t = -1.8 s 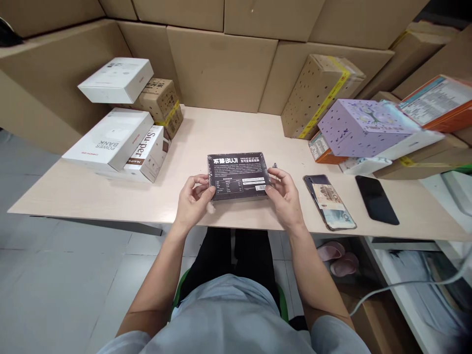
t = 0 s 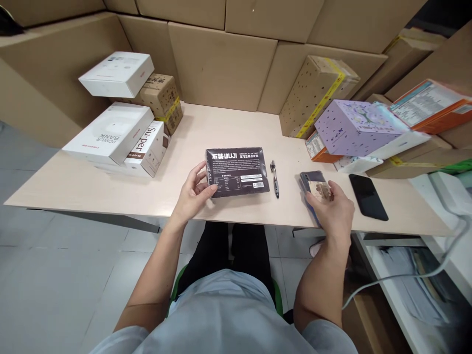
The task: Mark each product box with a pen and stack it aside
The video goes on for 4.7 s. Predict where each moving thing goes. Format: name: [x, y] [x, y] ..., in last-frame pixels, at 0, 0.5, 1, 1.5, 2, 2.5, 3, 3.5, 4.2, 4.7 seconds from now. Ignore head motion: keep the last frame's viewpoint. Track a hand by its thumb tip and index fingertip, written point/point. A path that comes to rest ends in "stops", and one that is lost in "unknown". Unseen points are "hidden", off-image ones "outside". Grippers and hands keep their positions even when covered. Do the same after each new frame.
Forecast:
black shrink-wrapped box: [237, 171] [235, 171] [230, 163] [230, 167] [230, 168] [230, 168] [232, 170] [232, 170] [233, 171] [236, 171]
smartphone with banknote in clear case: [318, 193] [273, 217] [248, 203] [252, 202] [251, 200] [250, 200] [257, 201] [258, 202] [259, 201] [329, 189]
right hand: [308, 193]/[326, 182] [295, 202]/[256, 198] [265, 189]/[226, 189] [267, 187]/[231, 187] [269, 186]/[234, 184] [269, 186]/[235, 183] [276, 187]/[244, 182] [274, 186]/[245, 185] [277, 185]/[245, 183] [321, 196]/[329, 185]

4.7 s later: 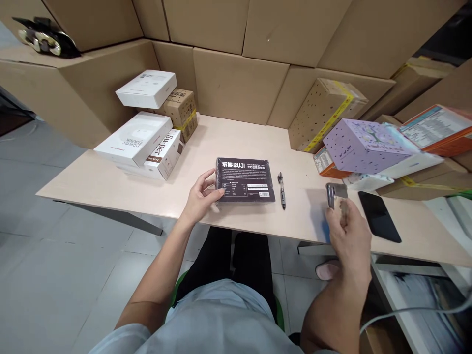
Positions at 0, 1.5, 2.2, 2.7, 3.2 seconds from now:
black shrink-wrapped box: [245, 180] [124, 120] stops
smartphone with banknote in clear case: [336, 203] [363, 202] [355, 215] stops
purple patterned box: [365, 147] [365, 147] [361, 142] [278, 159] [244, 178]
left hand: [223, 190]/[215, 170] [80, 126]/[67, 120] [221, 180]/[222, 174] [220, 180]/[222, 179] [210, 173]/[215, 173]
right hand: [328, 211]/[337, 200] [341, 203]/[359, 192] [342, 161]/[388, 146] [261, 195]/[288, 172] [255, 200]/[272, 173]

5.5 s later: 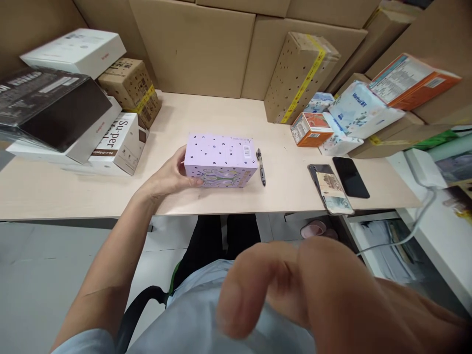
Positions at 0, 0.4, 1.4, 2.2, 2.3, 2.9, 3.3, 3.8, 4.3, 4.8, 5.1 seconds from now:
smartphone with banknote in clear case: [330, 188] [330, 188] [330, 188] [330, 188] [330, 188] [330, 188] [330, 188] [330, 188] [330, 188] [330, 188] [318, 179]
black and clear pen: [261, 167] [261, 167] [261, 167] [280, 145] [280, 138] [243, 121] [238, 124] [228, 122] [256, 128] [252, 163] [249, 157]
purple patterned box: [221, 160] [219, 162] [216, 165] [226, 167] stops

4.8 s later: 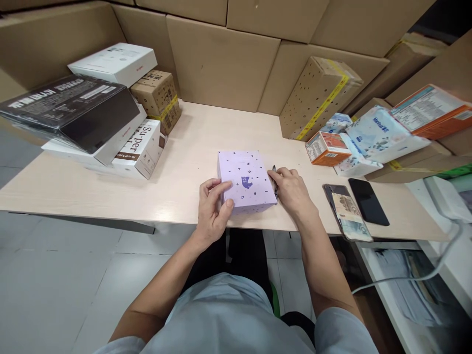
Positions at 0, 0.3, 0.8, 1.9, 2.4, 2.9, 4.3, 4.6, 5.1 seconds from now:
smartphone with banknote in clear case: [347, 211] [342, 204] [338, 208] [259, 203] [255, 201] [255, 202] hidden [326, 204] [330, 208]
purple patterned box: [246, 181] [248, 180] [246, 183] [225, 168] [223, 166] [223, 166] [229, 156] [199, 122] [187, 115]
left hand: [230, 201]/[232, 184] [231, 201]/[232, 185] [230, 201]/[232, 185] [225, 206]/[230, 184] [222, 211]/[227, 183] [224, 207]/[228, 181] [240, 183]/[257, 174] [212, 142]/[222, 132] [217, 146]/[220, 134]
right hand: [276, 180]/[268, 173] [322, 207]/[344, 200] [326, 214]/[351, 208] [273, 179]/[236, 181] [272, 178]/[235, 178] [269, 177]/[234, 177] unknown

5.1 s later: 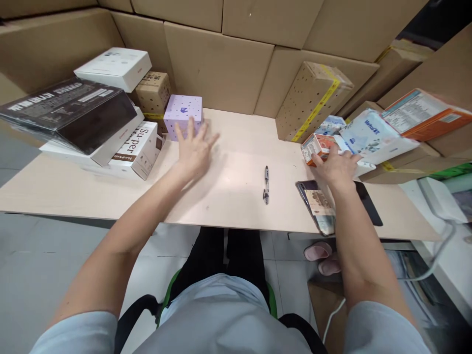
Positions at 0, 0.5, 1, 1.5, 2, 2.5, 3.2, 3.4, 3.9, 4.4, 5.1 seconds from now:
black and clear pen: [266, 185] [266, 185] [266, 185] [266, 185] [266, 185] [266, 185] [266, 185] [266, 185] [266, 184] [313, 173] [278, 166]
small orange printed box: [319, 148] [299, 145] [233, 177] [236, 175] [237, 173] [236, 174] [237, 178] [235, 178] [236, 181] [242, 187] [241, 185]
left hand: [213, 147]/[216, 135] [232, 195]/[234, 188] [222, 185]/[222, 174] [225, 183]/[226, 174] [222, 190]/[225, 172] [219, 189]/[219, 169] [228, 197]/[222, 175] [228, 198]/[228, 174] [232, 200]/[236, 185] [242, 206]/[243, 193] [248, 204]/[248, 192]
right hand: [313, 153]/[332, 150] [295, 157]/[312, 140] [227, 196]/[247, 172] [249, 187]/[246, 175] [243, 192]/[245, 183] [257, 188]/[250, 178] [246, 196]/[248, 181] [246, 197]/[248, 183] [271, 185]/[261, 181] [292, 167]/[296, 169] [254, 166]/[253, 171]

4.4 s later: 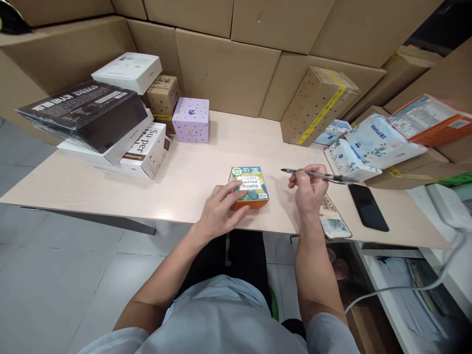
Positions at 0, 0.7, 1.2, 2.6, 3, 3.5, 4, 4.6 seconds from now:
smartphone with banknote in clear case: [332, 216] [332, 216] [332, 216] [332, 216] [332, 216] [332, 216] [332, 216] [322, 200]
black and clear pen: [319, 176] [283, 168] [281, 167] [267, 181] stops
small orange printed box: [249, 187] [248, 186] [247, 186] [232, 171] [192, 100] [183, 95] [183, 95] [217, 138]
left hand: [247, 207]/[248, 194] [253, 205]/[253, 193] [253, 205]/[253, 193] [236, 190]/[228, 170] [211, 119]/[192, 94] [216, 126]/[201, 99] [221, 130]/[209, 101] [227, 159]/[216, 132]
right hand: [297, 170]/[301, 171] [260, 168]/[259, 173] [259, 168]/[258, 173] [280, 179]/[271, 166] [280, 179]/[271, 168] [280, 179]/[271, 171] [293, 177]/[286, 171] [310, 207]/[318, 197]

